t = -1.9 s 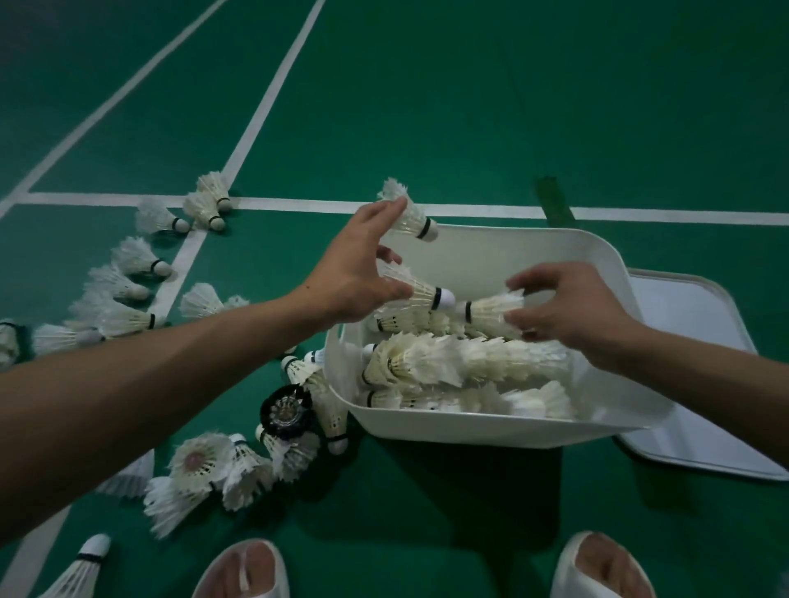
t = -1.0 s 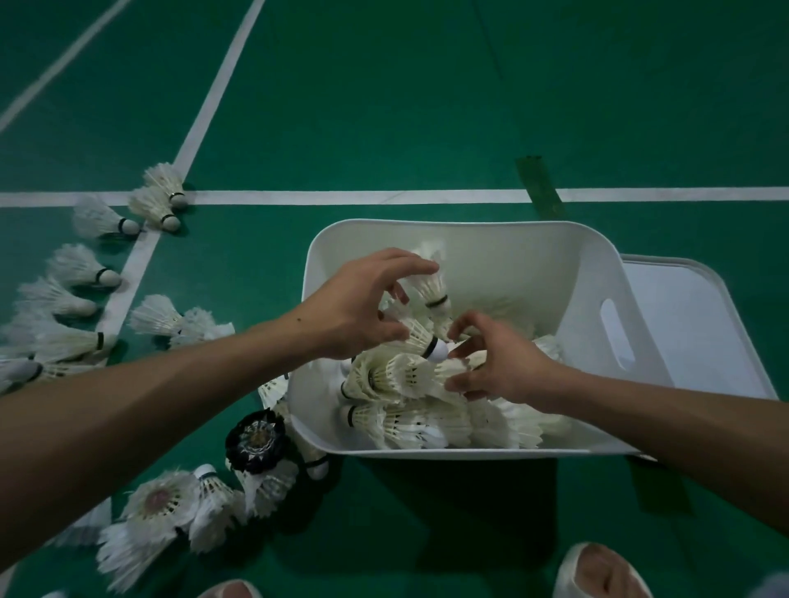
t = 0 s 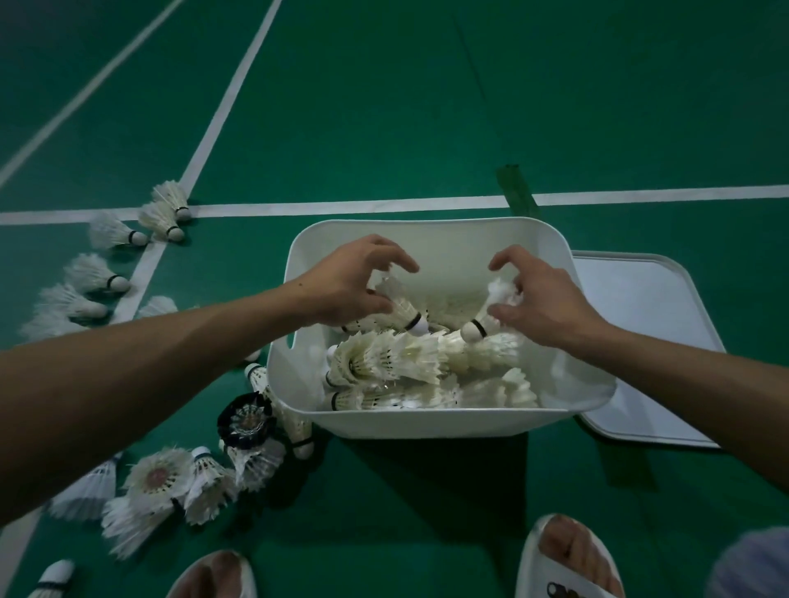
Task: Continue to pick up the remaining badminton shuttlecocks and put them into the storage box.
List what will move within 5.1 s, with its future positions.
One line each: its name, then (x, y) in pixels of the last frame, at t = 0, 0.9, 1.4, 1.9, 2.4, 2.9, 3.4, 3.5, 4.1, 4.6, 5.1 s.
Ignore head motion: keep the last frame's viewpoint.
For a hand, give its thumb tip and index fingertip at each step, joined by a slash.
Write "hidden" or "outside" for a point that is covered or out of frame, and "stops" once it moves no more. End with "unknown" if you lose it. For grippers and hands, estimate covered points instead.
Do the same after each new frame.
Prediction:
white feather shuttlecock: (401, 314) (414, 303) (445, 303) (489, 332) (481, 349) (468, 356) hidden hidden hidden hidden hidden
left hand: (394, 306)/(420, 266) (407, 305)/(412, 262) (443, 309)/(448, 261) (400, 373)/(430, 327) (407, 364)/(434, 341) (414, 359)/(448, 342) (410, 364)/(442, 332) (409, 363)/(436, 324) (263, 277)/(265, 255) (182, 335)/(178, 314) (194, 328)/(187, 301)
right hand: (489, 306)/(490, 267) (440, 335)/(448, 321) (438, 317)/(443, 257) (495, 325)/(482, 298) (468, 346)/(485, 326) (481, 366)/(469, 345) (484, 369)/(479, 336) (482, 361)/(482, 330) (283, 285)/(289, 261) (195, 329)/(203, 309) (201, 320)/(202, 305)

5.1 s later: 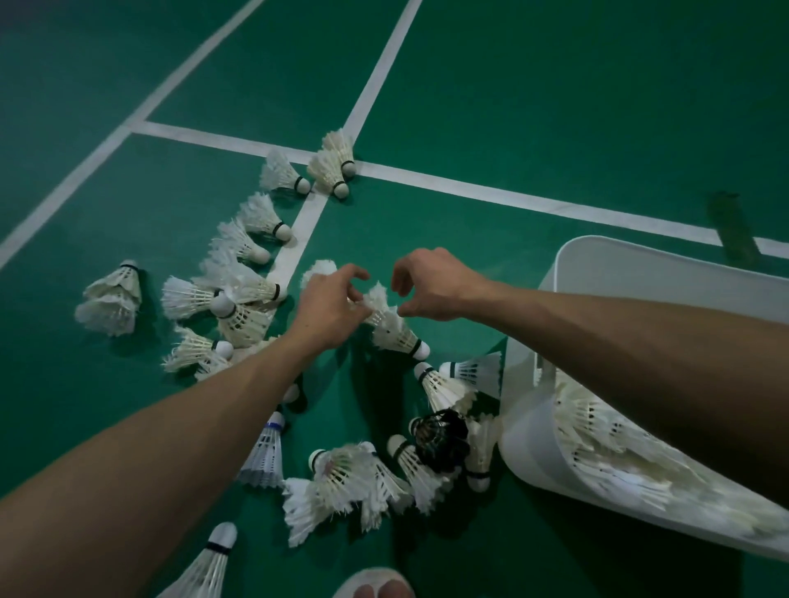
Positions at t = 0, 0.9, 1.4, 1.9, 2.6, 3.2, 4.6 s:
white feather shuttlecock: (320, 274) (349, 290) (358, 262) (468, 251) (726, 374) (713, 382) (714, 371)
white feather shuttlecock: (375, 305) (331, 323) (360, 293) (472, 292) (722, 406) (704, 410) (687, 387)
white feather shuttlecock: (399, 337) (408, 334) (432, 287) (550, 304) outside outside (771, 450)
left hand: (372, 308)/(368, 276) (334, 287)/(344, 281) (367, 315)/(360, 254) (480, 332)/(469, 225) (721, 430)/(759, 351) (700, 419)/(753, 368) (682, 396)/(746, 338)
right hand: (396, 308)/(394, 289) (392, 312)/(376, 290) (436, 268)/(420, 267) (559, 317)/(547, 260) outside outside outside/(762, 420)

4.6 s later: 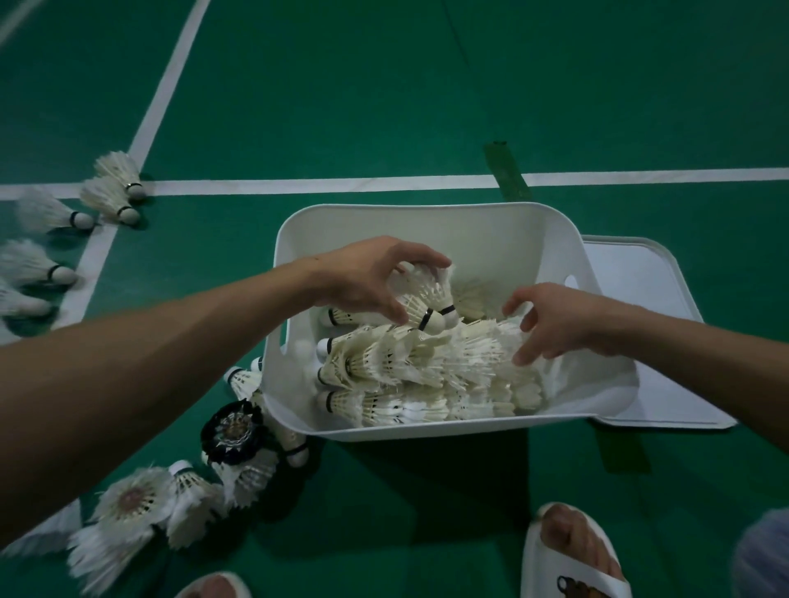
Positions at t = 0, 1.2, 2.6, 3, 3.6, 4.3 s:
white feather shuttlecock: (438, 293) (505, 281) (506, 304) (505, 337) (501, 342) hidden
white feather shuttlecock: (417, 313) (425, 336) (414, 331) (412, 352) (394, 363) (431, 307)
left hand: (410, 321)/(449, 259) (440, 348)/(530, 322) (423, 330)/(484, 311) (418, 335)/(484, 323) (406, 362)/(456, 344) (422, 322)/(443, 269)
right hand: (513, 367)/(499, 321) (505, 281)/(504, 256) (512, 293)/(510, 259) (507, 340)/(505, 303) (509, 358)/(500, 327) (439, 324)/(437, 262)

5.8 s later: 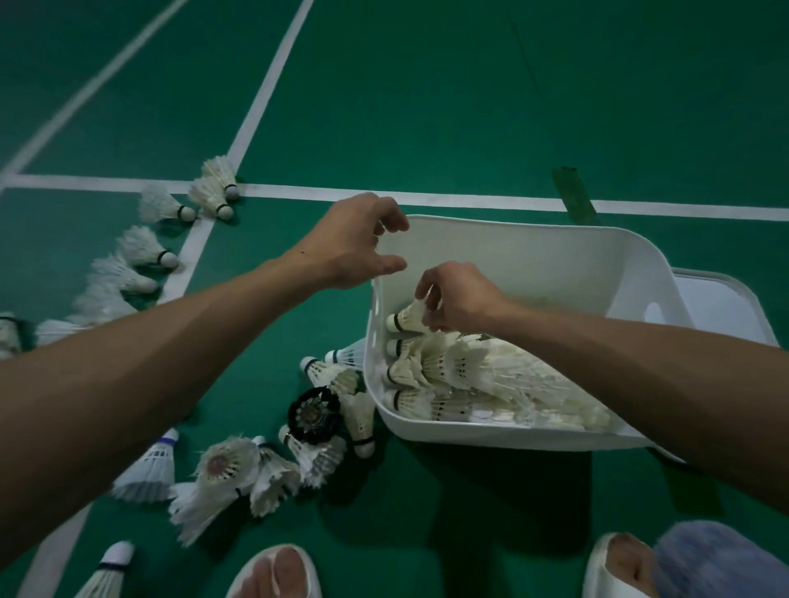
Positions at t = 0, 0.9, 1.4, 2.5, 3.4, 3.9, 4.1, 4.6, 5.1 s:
black feather shuttlecock: (314, 414) (314, 414) (314, 414) (276, 366) (242, 341) (236, 318) (265, 292) (409, 290) (405, 247)
white feather shuttlecock: (329, 375) (329, 375) (329, 375) (318, 388) (257, 319) (241, 269) (275, 239) (444, 246) (437, 227)
white plastic shuttlecock: (349, 356) (349, 356) (349, 356) (342, 360) (308, 334) (292, 278) (327, 251) (490, 282) (460, 308)
left hand: (408, 261)/(403, 227) (318, 340)/(314, 311) (310, 405)/(313, 376) (304, 400)/(341, 365) (269, 349)/(261, 339) (236, 290)/(234, 291) (259, 266)/(265, 250) (414, 261)/(425, 252) (412, 231)/(418, 224)
right hand: (428, 316)/(420, 296) (360, 297)/(371, 273) (303, 359)/(290, 311) (347, 347)/(332, 321) (283, 327)/(299, 291) (303, 266)/(287, 231) (343, 240)/(341, 188) (496, 266)/(504, 236) (462, 300)/(468, 274)

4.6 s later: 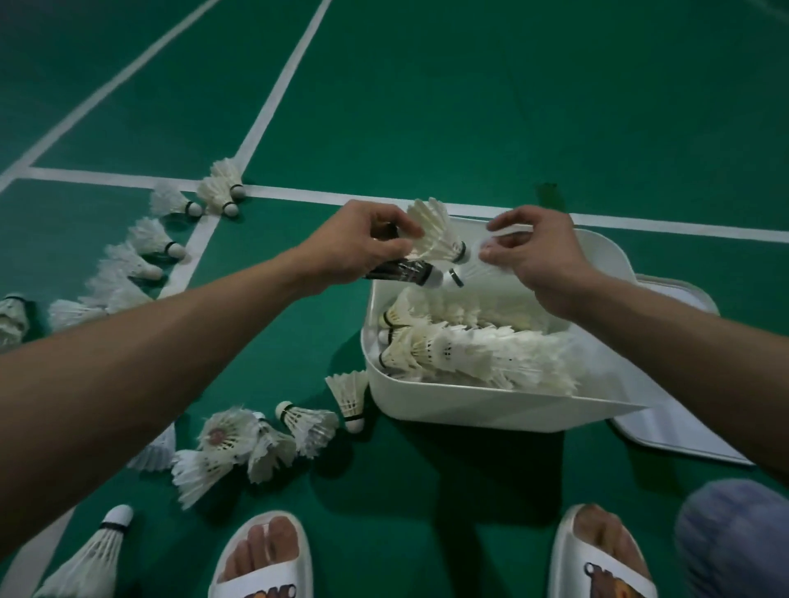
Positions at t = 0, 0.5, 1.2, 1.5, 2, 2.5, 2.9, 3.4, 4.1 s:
black feather shuttlecock: (404, 271) (401, 237) (390, 232) (404, 249) (421, 261) (424, 248) (414, 243) (450, 246) (495, 278)
white feather shuttlecock: (435, 233) (430, 220) (421, 214) (439, 249) (458, 281) (470, 283) (444, 290) (440, 298) hidden
white plastic shuttlecock: (475, 268) (448, 296) (418, 301) (429, 299) hidden hidden hidden hidden hidden
left hand: (409, 248)/(419, 240) (408, 224)/(413, 219) (399, 221)/(406, 219) (418, 247)/(424, 244) (434, 261)/(446, 258) (417, 250)/(421, 230) (412, 244)/(414, 228) (444, 246)/(459, 234) (465, 281)/(466, 250)
right hand: (480, 256)/(487, 230) (450, 291)/(456, 268) (436, 270)/(431, 275) (459, 267)/(476, 237) (444, 305)/(442, 264) (457, 296)/(468, 253) (428, 315)/(439, 274) (471, 275)/(485, 228) (486, 291)/(499, 250)

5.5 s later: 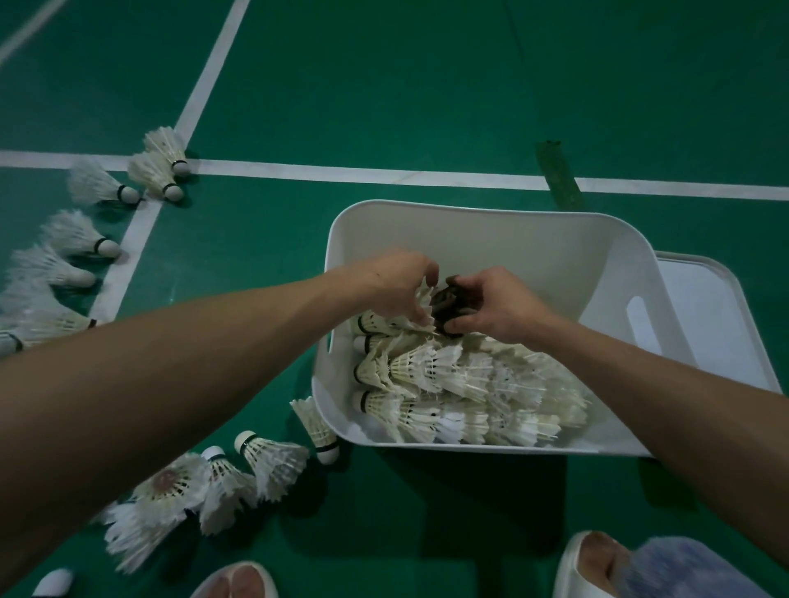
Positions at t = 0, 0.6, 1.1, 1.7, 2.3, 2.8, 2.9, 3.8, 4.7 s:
white feather shuttlecock: (317, 430) (317, 430) (317, 430) (317, 430) (312, 443) (306, 448) (299, 445) (236, 356) (268, 360)
white feather shuttlecock: (271, 464) (271, 464) (271, 464) (271, 464) (271, 464) (261, 436) (243, 405) (206, 338) (214, 324)
white feather shuttlecock: (223, 491) (223, 491) (223, 491) (223, 491) (226, 495) (206, 453) (197, 435) (164, 360) (181, 348)
white feather shuttlecock with reddish inside: (171, 485) (171, 485) (171, 485) hidden hidden (112, 500) (126, 487) (151, 423) (163, 439)
left hand: (433, 318)/(435, 281) (411, 286)/(410, 253) (230, 399)/(232, 366) (222, 491)/(259, 426) (229, 497)/(284, 466) (188, 434)/(216, 405) (177, 421)/(205, 404) (154, 407)/(161, 344) (184, 409)/(188, 392)
right hand: (445, 329)/(444, 289) (423, 311)/(435, 264) (229, 414)/(229, 357) (268, 445)/(256, 380) (278, 436)/(260, 369) (221, 408)/(268, 350) (217, 422)/(260, 355) (205, 369)/(227, 347) (230, 353)/(228, 332)

